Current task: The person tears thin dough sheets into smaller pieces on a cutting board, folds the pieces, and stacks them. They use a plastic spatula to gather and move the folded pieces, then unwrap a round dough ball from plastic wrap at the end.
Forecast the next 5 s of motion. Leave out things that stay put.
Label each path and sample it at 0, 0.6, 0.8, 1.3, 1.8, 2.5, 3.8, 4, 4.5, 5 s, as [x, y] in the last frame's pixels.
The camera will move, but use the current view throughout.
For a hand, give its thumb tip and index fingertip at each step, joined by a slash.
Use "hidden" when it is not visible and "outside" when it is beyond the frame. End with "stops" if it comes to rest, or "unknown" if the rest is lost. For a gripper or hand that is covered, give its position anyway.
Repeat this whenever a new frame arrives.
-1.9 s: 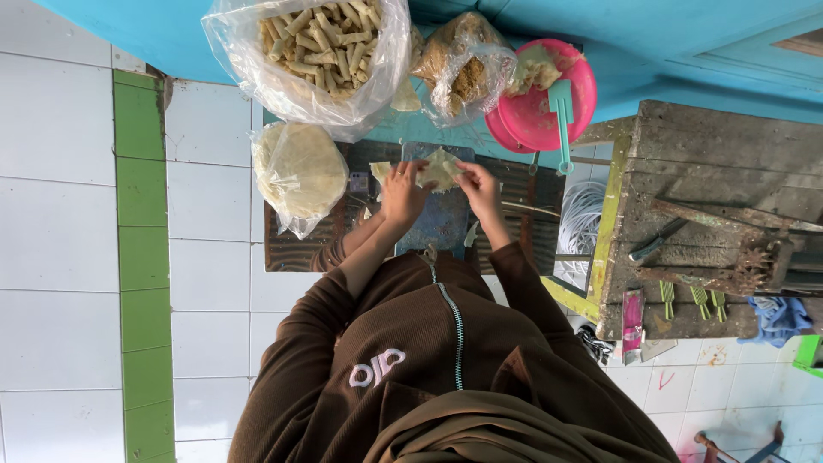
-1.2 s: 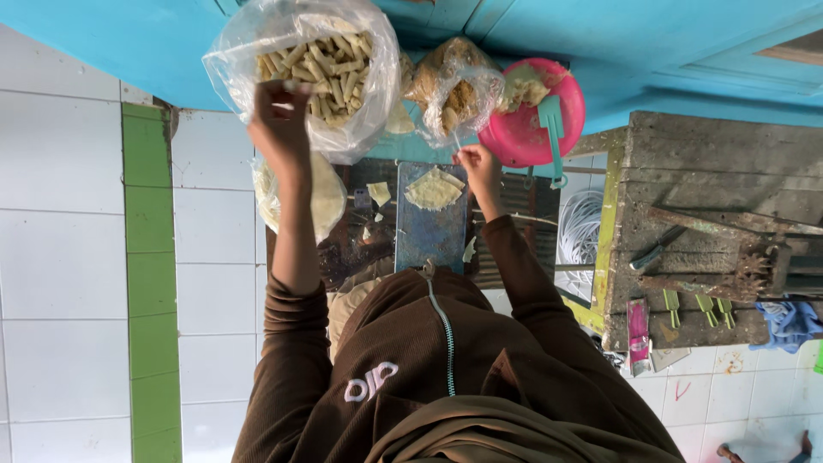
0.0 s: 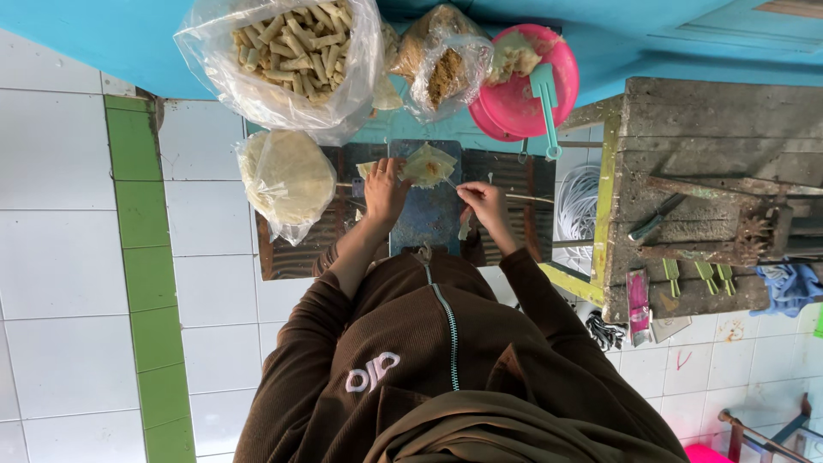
small clear plastic spoon: [445, 179] [443, 180] [443, 180] [449, 111] [448, 120] stops
left hand: [411, 182]/[403, 162] [412, 174]/[405, 165] [415, 180]/[407, 165] [417, 185]/[409, 167] [413, 193]/[415, 174] [414, 184]/[420, 162] [425, 177]/[420, 175] [431, 190]/[419, 175] [420, 182]/[418, 175] [419, 171]/[413, 166]
right hand: [461, 191]/[458, 189] [462, 187]/[462, 182] [463, 186]/[463, 182] [457, 118]/[455, 116] [444, 174]/[456, 173] [432, 177]/[430, 170] [439, 174]/[435, 167] [440, 175]/[435, 169] [432, 181]/[433, 172] [433, 171]/[436, 167]

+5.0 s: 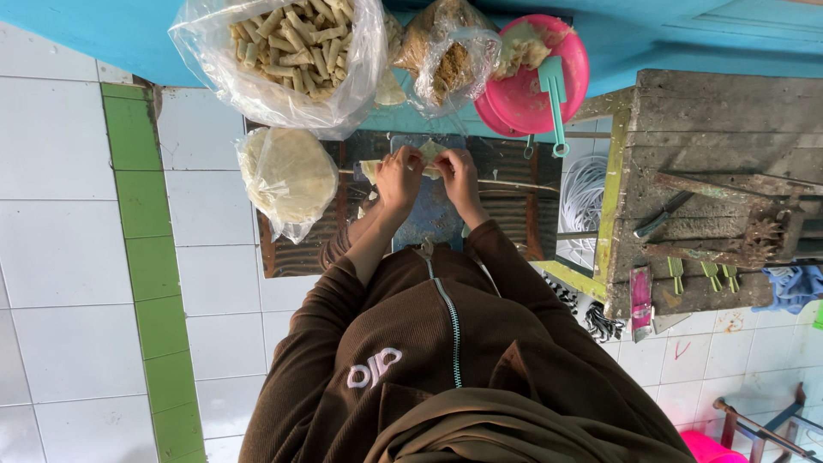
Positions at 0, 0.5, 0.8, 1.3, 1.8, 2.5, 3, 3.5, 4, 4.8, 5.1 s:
small clear plastic spoon: [451, 117] [451, 117] [451, 117] [451, 117] [451, 117] [451, 117] [451, 117] [451, 101] [456, 117] [453, 165] [455, 102]
thin pale dough wrapper: [431, 162] [430, 165] [430, 171] [431, 176] [421, 195] [412, 101] hidden hidden hidden hidden hidden
left hand: [423, 162]/[416, 157] [422, 163]/[416, 160] [421, 167]/[420, 160] [421, 177]/[421, 174] [421, 198]/[414, 188] [417, 158]/[408, 147] [418, 160]/[413, 155] [424, 166]/[415, 159] [424, 168]/[416, 153] [426, 167]/[412, 138] [419, 167]/[410, 139]
right hand: [437, 162]/[440, 159] [435, 162]/[441, 157] [436, 165]/[438, 162] [437, 176]/[437, 171] [433, 196]/[435, 193] [432, 108]/[421, 97] [460, 117]/[472, 108] [453, 112]/[453, 111] [468, 139]/[466, 140] [473, 167]/[474, 161] [457, 114]/[464, 99]

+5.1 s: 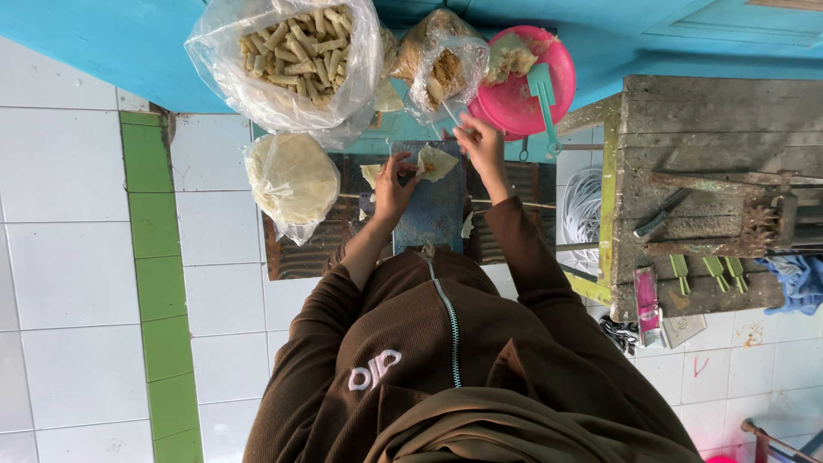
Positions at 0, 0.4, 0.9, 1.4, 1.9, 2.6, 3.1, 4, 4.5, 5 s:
left hand: [419, 181]/[409, 155] [417, 184]/[413, 160] [416, 180]/[416, 159] [418, 179]/[416, 160] [419, 179]/[416, 160] [421, 173]/[410, 155] [425, 182]/[423, 174] [426, 170]/[421, 168] stops
right hand: [454, 129]/[460, 115] [443, 165]/[456, 158] [435, 172]/[435, 158] [447, 179]/[443, 164] [446, 181]/[437, 166] [427, 172]/[431, 168] [436, 175]/[437, 170] [437, 168]/[438, 165] [439, 172]/[440, 167] [443, 165]/[445, 162]

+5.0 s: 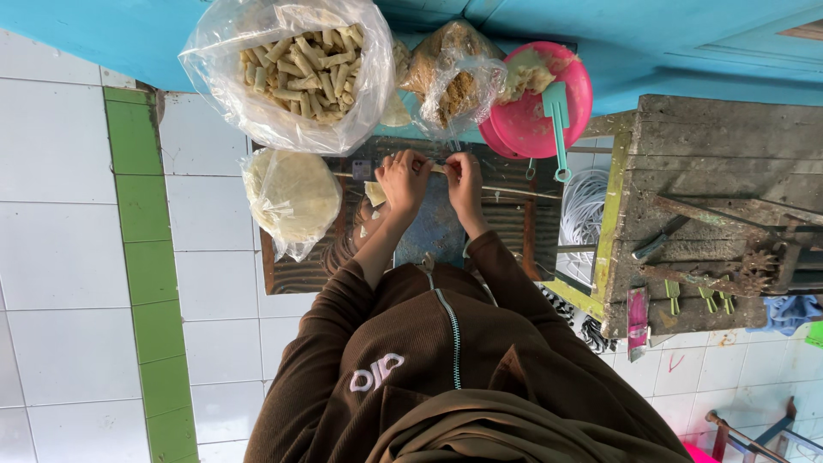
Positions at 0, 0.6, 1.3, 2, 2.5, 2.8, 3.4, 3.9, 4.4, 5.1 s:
clear plastic bag of round dough sheets: [293, 197] [293, 197] [293, 197] [293, 197] [293, 197] [293, 197] [293, 197] [293, 197] [295, 183] [395, 227]
thin pale dough wrapper: [437, 168] [437, 156] [408, 190] [370, 136] hidden hidden hidden hidden hidden hidden
small torn dough scrap: [374, 193] [374, 193] [374, 193] [374, 193] [374, 193] [374, 193] [378, 192] [426, 221] [458, 214] [464, 211]
left hand: [430, 165]/[422, 163] [415, 178]/[407, 169] [413, 191]/[408, 183] [353, 139]/[366, 133] [329, 75]/[316, 48] [356, 154]/[356, 146] [366, 185]/[364, 178] [395, 208]/[400, 194] [291, 175]/[249, 172] [361, 202]/[366, 179]
right hand: [446, 165]/[448, 162] [444, 167]/[440, 150] [415, 194]/[413, 188] [430, 192]/[424, 190] [431, 193]/[425, 190] [473, 186]/[470, 182] [469, 209]/[470, 207] [430, 208]/[427, 200] [461, 201]/[459, 195] [404, 216]/[395, 197]

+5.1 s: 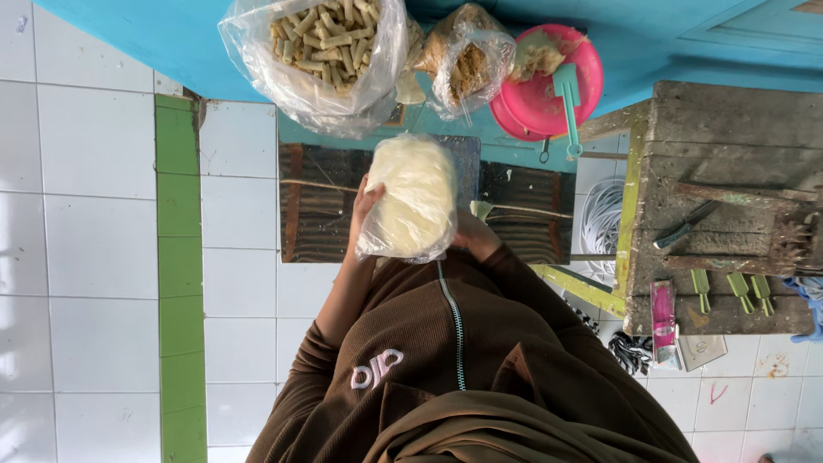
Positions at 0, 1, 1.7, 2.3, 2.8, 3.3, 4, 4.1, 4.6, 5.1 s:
left hand: [380, 189]/[386, 171] [355, 180]/[367, 170] [368, 202]/[373, 197] [370, 203]/[384, 189] [340, 201]/[388, 174] [352, 202]/[396, 178] [348, 195]/[397, 174] [349, 195]/[397, 175] [352, 190]/[402, 174] [361, 184]/[407, 175]
right hand: [422, 212]/[414, 195] [492, 183]/[498, 144] [599, 151]/[610, 146] [494, 179]/[485, 163] [436, 175]/[436, 148] [439, 183]/[447, 158] [437, 186]/[447, 157] [434, 185]/[439, 160] [438, 184]/[447, 165] [437, 200]/[442, 170]

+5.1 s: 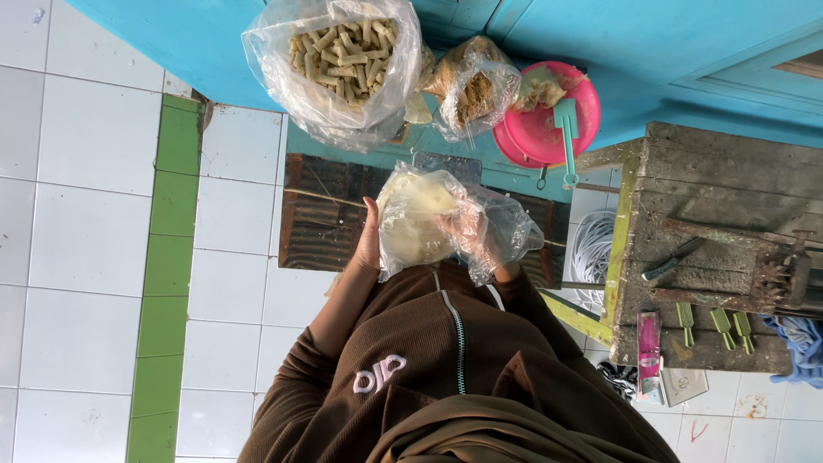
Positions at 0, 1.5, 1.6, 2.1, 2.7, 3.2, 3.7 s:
clear plastic bag of round dough sheets: [426, 220] [435, 235] [436, 237] [449, 244] [449, 226] [438, 218] [421, 232]
left hand: [363, 197]/[408, 192] [389, 203]/[428, 208] [389, 203]/[431, 208] [424, 222]/[434, 207] [422, 233]/[418, 213] [395, 215]/[394, 212] [378, 230]/[379, 215]
right hand: [436, 218]/[443, 189] [443, 249]/[435, 217] [443, 249]/[434, 221] [433, 253]/[427, 243] [465, 248]/[442, 228] [479, 225]/[463, 216] [481, 222]/[463, 208]

